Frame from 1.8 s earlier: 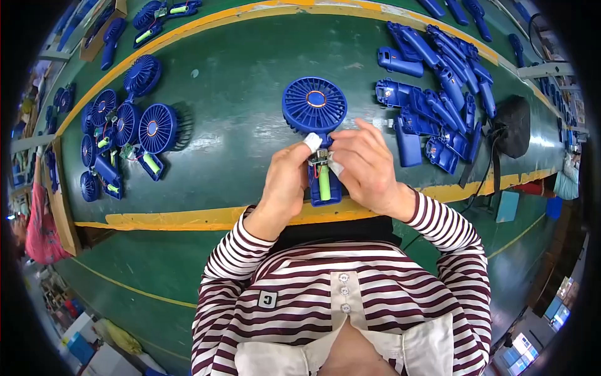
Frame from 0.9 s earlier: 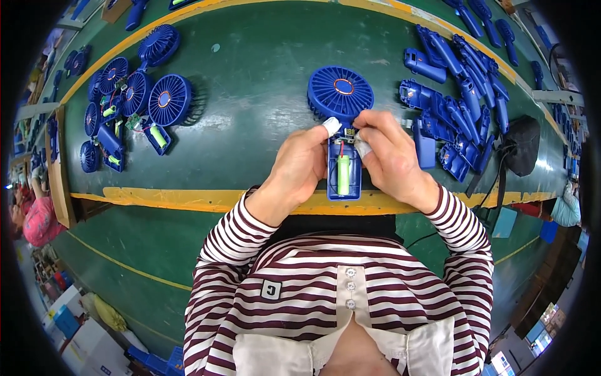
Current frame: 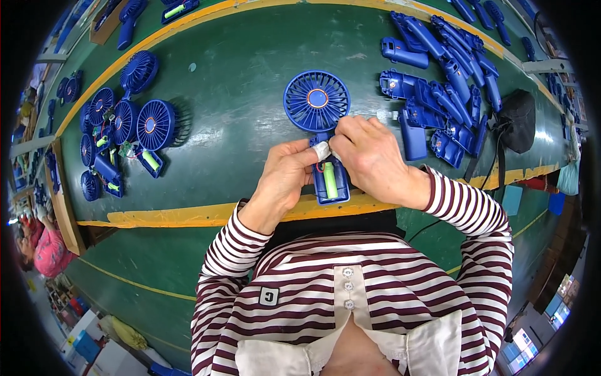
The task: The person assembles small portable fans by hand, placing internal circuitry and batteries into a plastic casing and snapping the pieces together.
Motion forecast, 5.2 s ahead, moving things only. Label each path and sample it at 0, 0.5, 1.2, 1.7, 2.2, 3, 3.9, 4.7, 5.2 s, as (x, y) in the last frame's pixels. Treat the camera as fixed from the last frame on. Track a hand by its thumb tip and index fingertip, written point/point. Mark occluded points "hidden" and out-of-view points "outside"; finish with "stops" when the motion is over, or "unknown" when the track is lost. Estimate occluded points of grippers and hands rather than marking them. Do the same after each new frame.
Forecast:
blue handheld fan: (319, 124) (312, 124) (299, 117) (310, 107) (312, 116) (311, 127) (319, 120) (319, 121) (310, 122)
blue plastic handle cover: (425, 39) (425, 39) (425, 39) (425, 39) (425, 39) (417, 39) (340, 160) (337, 160) (334, 161)
left hand: (320, 147)/(330, 145) (322, 143)/(329, 138) (318, 140)/(318, 116) (324, 131)/(328, 118) (312, 140)/(321, 131) (319, 148)/(328, 142) (309, 125)/(330, 128) (328, 136)/(336, 132) (323, 135)/(330, 129)
right hand: (345, 156)/(343, 149) (340, 150)/(343, 147) (329, 148)/(341, 114) (348, 154)/(365, 110) (337, 183)/(328, 158) (419, 53)/(426, 42) (349, 185)/(355, 143) (343, 183)/(351, 142) (339, 176)/(356, 150)

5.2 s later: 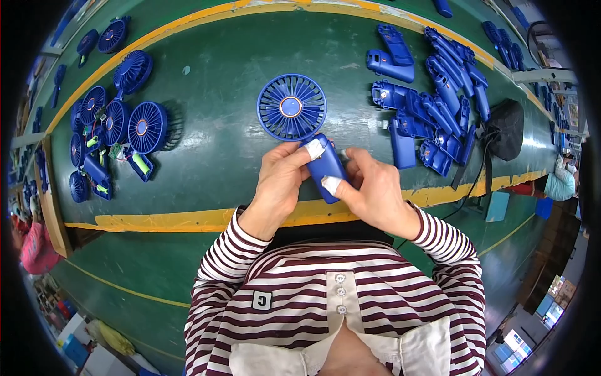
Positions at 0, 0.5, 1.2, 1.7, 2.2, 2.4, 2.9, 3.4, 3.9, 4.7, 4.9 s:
blue handheld fan: (302, 130) (308, 134) (271, 7) outside stops
blue handheld fan: outside outside outside outside outside outside (197, 42) (246, 115) (244, 111) (339, 139) (341, 133)
blue handheld fan: outside outside outside outside outside outside (102, 62) (110, 93) (116, 89) stops
blue plastic handle cover: (326, 168) (331, 175) (261, 56) outside outside outside outside outside outside outside hidden
left hand: (315, 143)/(322, 137) (328, 165)/(332, 143) (275, 41)/(272, 34) outside (398, 6)/outside outside (118, 37)/(126, 26) (88, 139)/(79, 131) (218, 175)/(205, 160) (274, 155)/(307, 145) (304, 151)/(307, 145)
right hand: (330, 184)/(347, 159) (323, 182)/(324, 168) (370, 179)/(360, 159) (446, 16)/(442, 4) (414, 7)/outside outside (221, 69)/(203, 22) (231, 180)/(196, 160) (247, 122)/(253, 67) (384, 116)/(367, 84) (374, 84)/(354, 80)

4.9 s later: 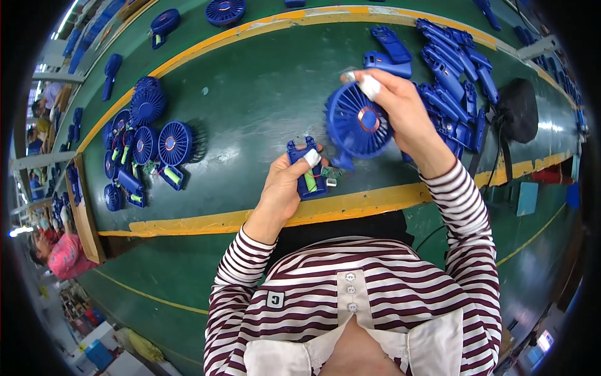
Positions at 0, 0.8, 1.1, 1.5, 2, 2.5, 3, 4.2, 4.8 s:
blue handheld fan: (347, 133) (317, 136) (300, 121) (311, 134) (307, 131) (315, 133) stops
left hand: (312, 153)/(316, 148) (326, 149)/(328, 153) (298, 132)/(310, 134) (311, 149)/(323, 148) (299, 142)/(315, 142) (306, 142)/(319, 145) (305, 139)/(326, 136) (315, 149)/(326, 153) (324, 163)/(330, 154)
right hand: (360, 82)/(345, 82) (317, 80)/(323, 85) (332, 165)/(331, 147) (323, 163)/(319, 150) (334, 175)/(330, 167) (340, 165)/(336, 158) (351, 152)/(340, 144) (342, 166)/(336, 154) (341, 168)/(338, 158)

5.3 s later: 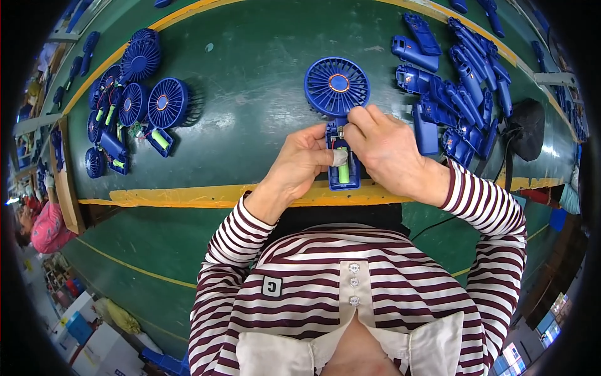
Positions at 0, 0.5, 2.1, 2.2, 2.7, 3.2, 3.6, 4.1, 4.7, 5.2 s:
blue handheld fan: (338, 111) (344, 108) (350, 107) (346, 103) (319, 103) (326, 111) (319, 107) (322, 110) (322, 110) (322, 106)
blue plastic handle cover: (422, 35) (422, 35) (422, 35) (423, 35) (392, 99) (383, 142) (367, 151) (342, 152) stops
left hand: (341, 155)/(347, 129) (337, 144)/(346, 134) (323, 132)/(333, 127) (326, 133)/(336, 129) (332, 134)/(341, 129) (340, 138)/(347, 132) (322, 119)/(342, 126) (342, 132)/(349, 130) (345, 132)/(350, 129) (334, 134)/(343, 127)
right hand: (361, 153)/(358, 141) (361, 145)/(362, 137) (404, 77)/(415, 61) (414, 50)/(428, 38) (400, 114)/(405, 77) (387, 166)/(396, 132) (370, 177)/(388, 131) (349, 179)/(361, 134) (350, 175)/(359, 134) (340, 167)/(352, 154)

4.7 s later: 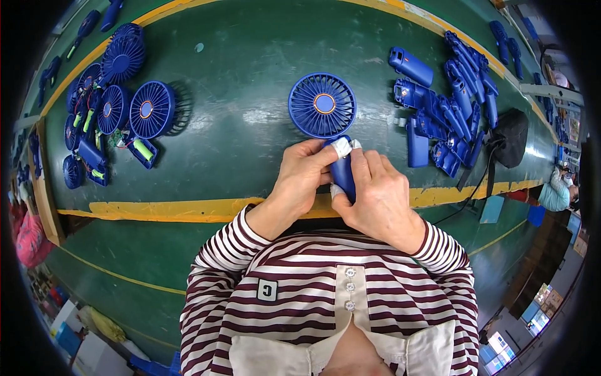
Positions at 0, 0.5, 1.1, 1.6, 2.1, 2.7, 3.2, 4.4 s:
blue handheld fan: (328, 129) (333, 128) (345, 128) outside outside outside stops
blue handheld fan: (119, 64) (119, 64) (119, 64) (119, 64) (119, 64) (112, 71) (202, 62) (306, 30)
blue plastic handle cover: (344, 169) (349, 172) (359, 170) outside outside outside stops
left hand: (342, 146)/(345, 142) (333, 149)/(340, 141) (338, 159)/(339, 132) outside outside (138, 64)/(115, 35) (242, 60)/(218, 24) (344, 45)/(346, 16)
right hand: (346, 189)/(357, 150) (336, 182)/(347, 167) (329, 171)/(336, 161) (341, 186)/(340, 162) (354, 170)/(349, 161) (353, 162)/(349, 153) (340, 153)/(340, 136) (240, 202)/(219, 171)

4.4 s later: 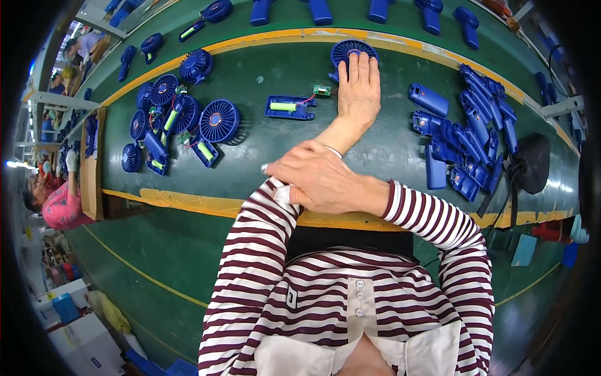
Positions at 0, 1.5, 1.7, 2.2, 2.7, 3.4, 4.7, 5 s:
blue handheld fan: (342, 71) (391, 89) (410, 118) (383, 142) (380, 143) (361, 130) stops
left hand: (374, 85)/(373, 60) (335, 143)/(330, 138) (346, 144)/(366, 151) (371, 170)/(380, 153) (375, 169)/(379, 157) (350, 141)/(362, 147) (352, 140)/(363, 142) (353, 135)/(371, 138)
right hand: (282, 196)/(269, 169) (412, 78)/(423, 55) (434, 107)/(438, 76) (402, 104)/(396, 95) (392, 106)/(388, 98) (366, 150)/(368, 140) (379, 162)/(379, 155) (386, 151)/(383, 144)

